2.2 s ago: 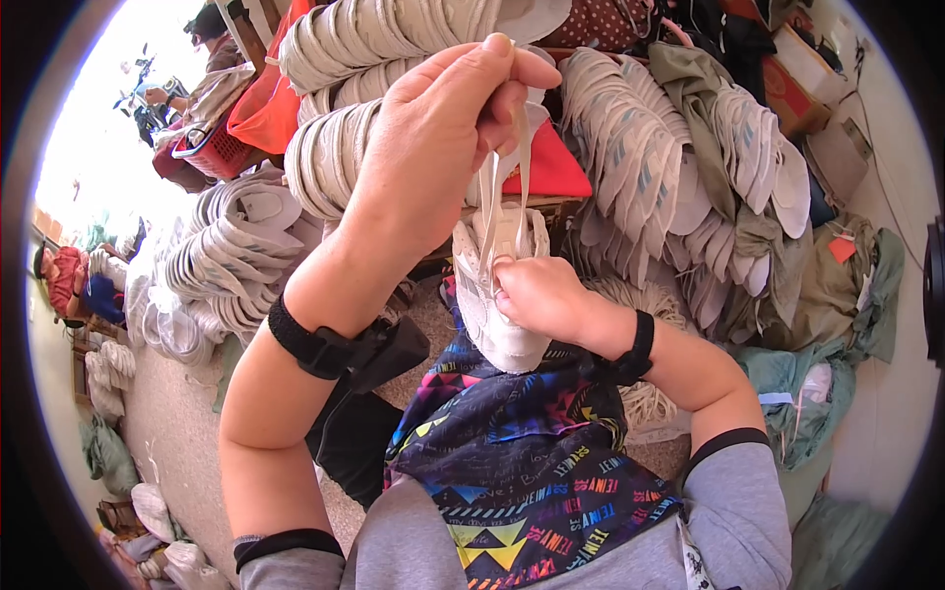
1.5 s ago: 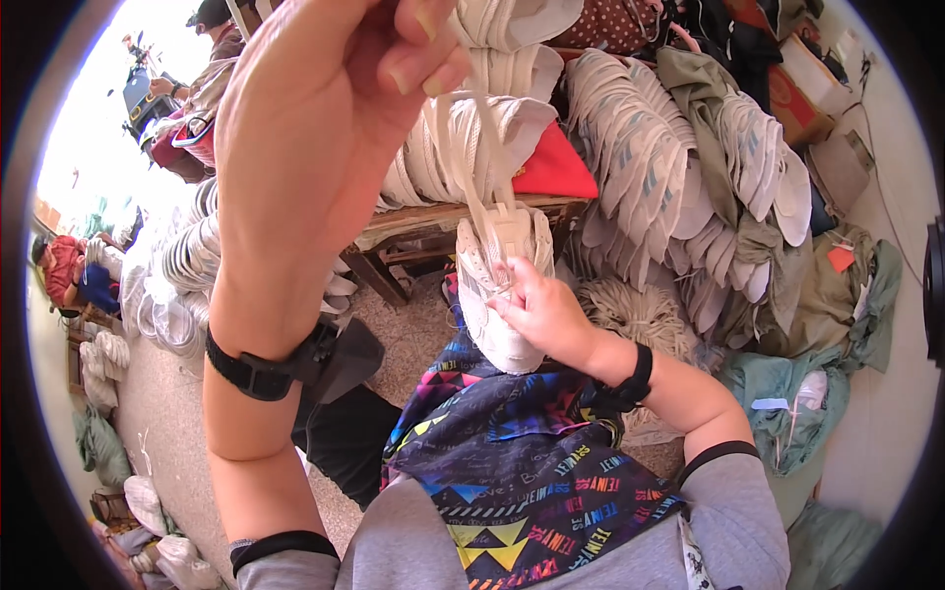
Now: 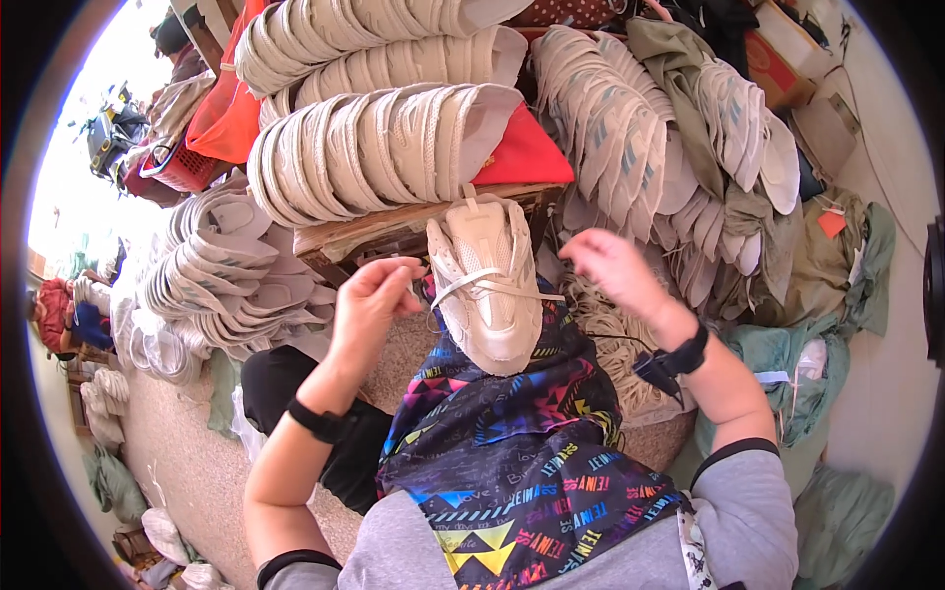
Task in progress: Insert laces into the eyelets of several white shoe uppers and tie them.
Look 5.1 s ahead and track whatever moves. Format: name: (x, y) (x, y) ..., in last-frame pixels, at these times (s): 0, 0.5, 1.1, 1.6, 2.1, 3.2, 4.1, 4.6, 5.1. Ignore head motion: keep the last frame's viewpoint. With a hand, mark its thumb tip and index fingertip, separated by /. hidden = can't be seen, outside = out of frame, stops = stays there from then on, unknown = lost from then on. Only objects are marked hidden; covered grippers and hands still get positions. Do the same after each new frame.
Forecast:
white shoelace: (484, 282) (491, 282) (491, 283) (492, 283) (492, 282) (477, 270) (612, 347) (476, 274) (484, 272)
left hand: (405, 270)/(417, 265) (456, 291)/(465, 303) (458, 292)/(448, 288) (463, 290)/(462, 270) (472, 277)/(463, 278) (464, 252)/(450, 217) (603, 389)/(598, 420) (421, 182)/(462, 239) (407, 173)/(449, 235)
right hand: (570, 250)/(564, 255) (524, 274)/(534, 277) (539, 274)/(534, 265) (531, 276)/(516, 255) (506, 267)/(512, 264) (476, 253)/(470, 243) outside (528, 298)/(525, 283) (529, 261)/(535, 250)

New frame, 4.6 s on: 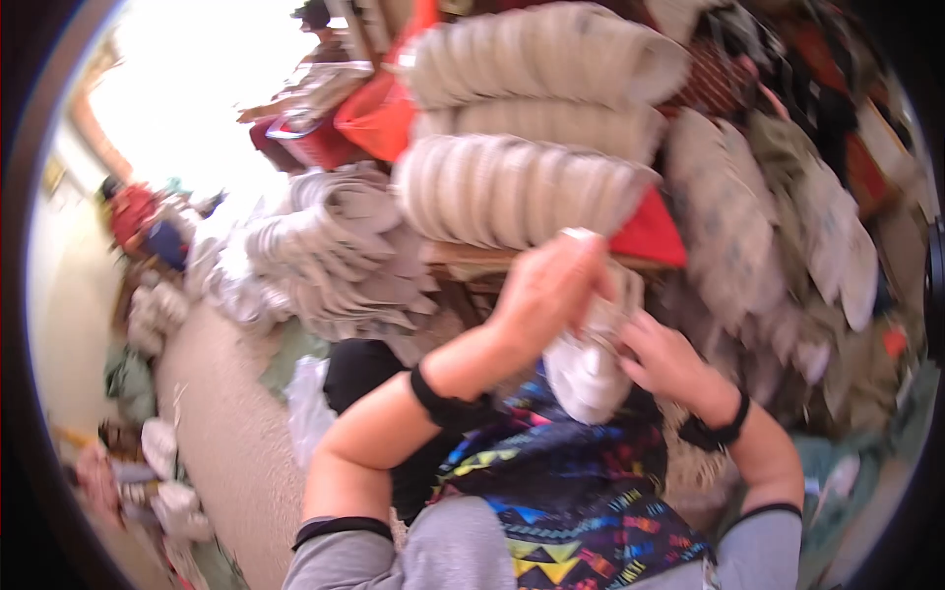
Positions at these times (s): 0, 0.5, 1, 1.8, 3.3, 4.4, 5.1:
white shoe upper: (594, 347) (589, 341) (597, 349) (584, 372) (598, 323) (588, 336) (588, 336)
white shoelace: (594, 327) (601, 327) (607, 337) (650, 235) (567, 268) (592, 317) (596, 326)
left hand: (586, 240)/(600, 295) (578, 230)/(593, 289) (596, 220)/(614, 288) (643, 245)/(657, 298) (649, 223)/(666, 320) (325, 244)/(338, 231) (335, 256)/(342, 249)
right hand: (623, 360)/(624, 347) (633, 328)/(641, 319) (633, 327)/(641, 334) (608, 332)/(616, 304) (624, 320)/(622, 301) (822, 210)/(815, 203) (806, 296)/(801, 293)

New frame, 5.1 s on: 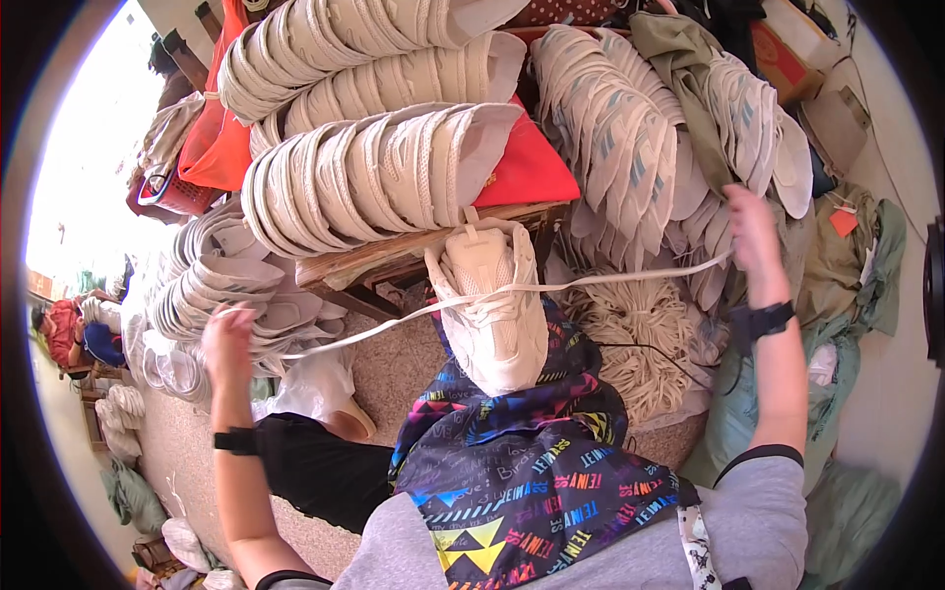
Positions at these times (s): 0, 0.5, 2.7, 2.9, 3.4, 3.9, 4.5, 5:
white shoe upper: (489, 305) (485, 306) (483, 312) (482, 326) (482, 326) (486, 322) (490, 329) (486, 351)
white shoelace: (490, 295) (481, 300) (479, 307) (460, 307) (541, 229) (510, 288) (492, 248) (488, 234)
left hand: (223, 311)/(228, 299) (434, 295)/(446, 311) (458, 293)/(455, 292) (458, 259)/(458, 254) (520, 264)/(533, 291) (493, 164)/(525, 188) (478, 141)/(507, 183) (443, 105)/(481, 176)
right hand: (733, 192)/(726, 189) (530, 281)/(532, 285) (504, 295)/(498, 290) (481, 299)/(477, 299) outside (514, 313)/(515, 300) (462, 313)/(467, 300) (470, 306)/(477, 298)

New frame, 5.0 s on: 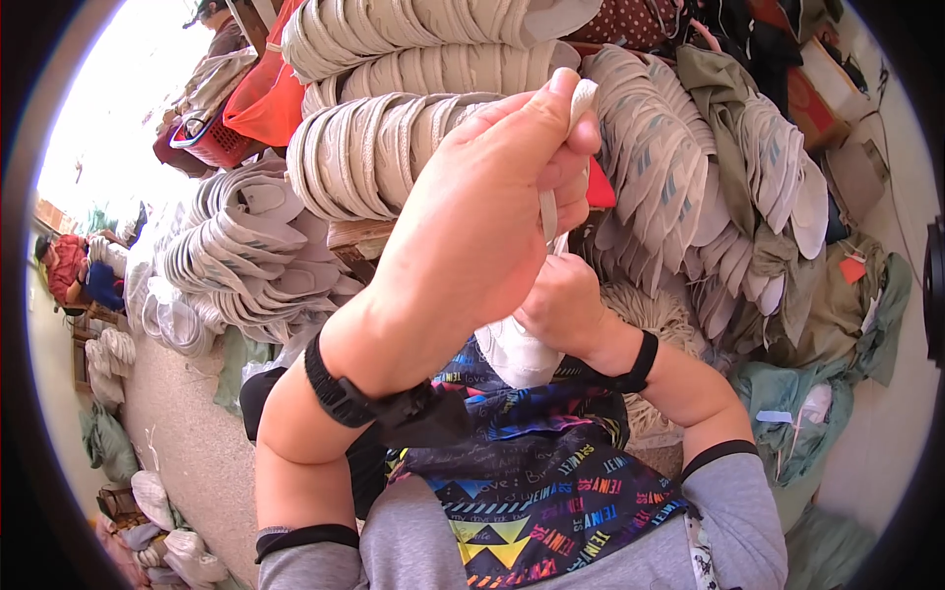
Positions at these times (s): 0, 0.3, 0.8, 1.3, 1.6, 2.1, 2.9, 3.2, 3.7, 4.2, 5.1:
white shoe upper: (520, 332) (519, 311) (526, 289) (526, 289) (526, 289) (522, 295) stops
white shoelace: (551, 214) (531, 228) (515, 267) (520, 258) (520, 261) (517, 272) (517, 273) (520, 273) (518, 281) stops
left hand: (560, 86)/(583, 148) (507, 110)/(537, 143) (305, 212)/(315, 213) (322, 178)/(337, 172) (270, 210)/(280, 208) (272, 220)/(287, 212) (215, 237)/(227, 222) (189, 262)/(199, 249) (424, 253)/(438, 257) (478, 281)/(481, 299) (487, 283)/(479, 274)
right hand: (508, 289)/(515, 282) (511, 291)/(520, 291) (668, 167)/(674, 193) (669, 104)/(659, 140) (758, 112)/(756, 135) (551, 281)/(551, 276) (637, 224)/(628, 224) (792, 213)/(786, 204) (628, 237)/(619, 224) (576, 270)/(570, 282) (560, 280)/(560, 285)

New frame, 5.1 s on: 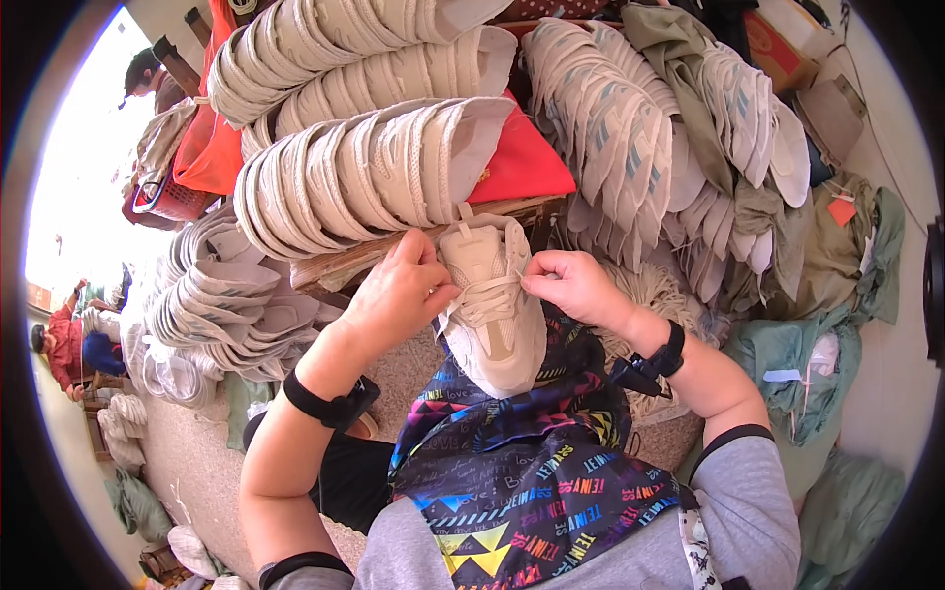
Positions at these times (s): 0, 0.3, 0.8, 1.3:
left hand: (449, 297)/(440, 289) (464, 279)/(456, 279) (429, 257)/(442, 266) (448, 282)/(456, 273)

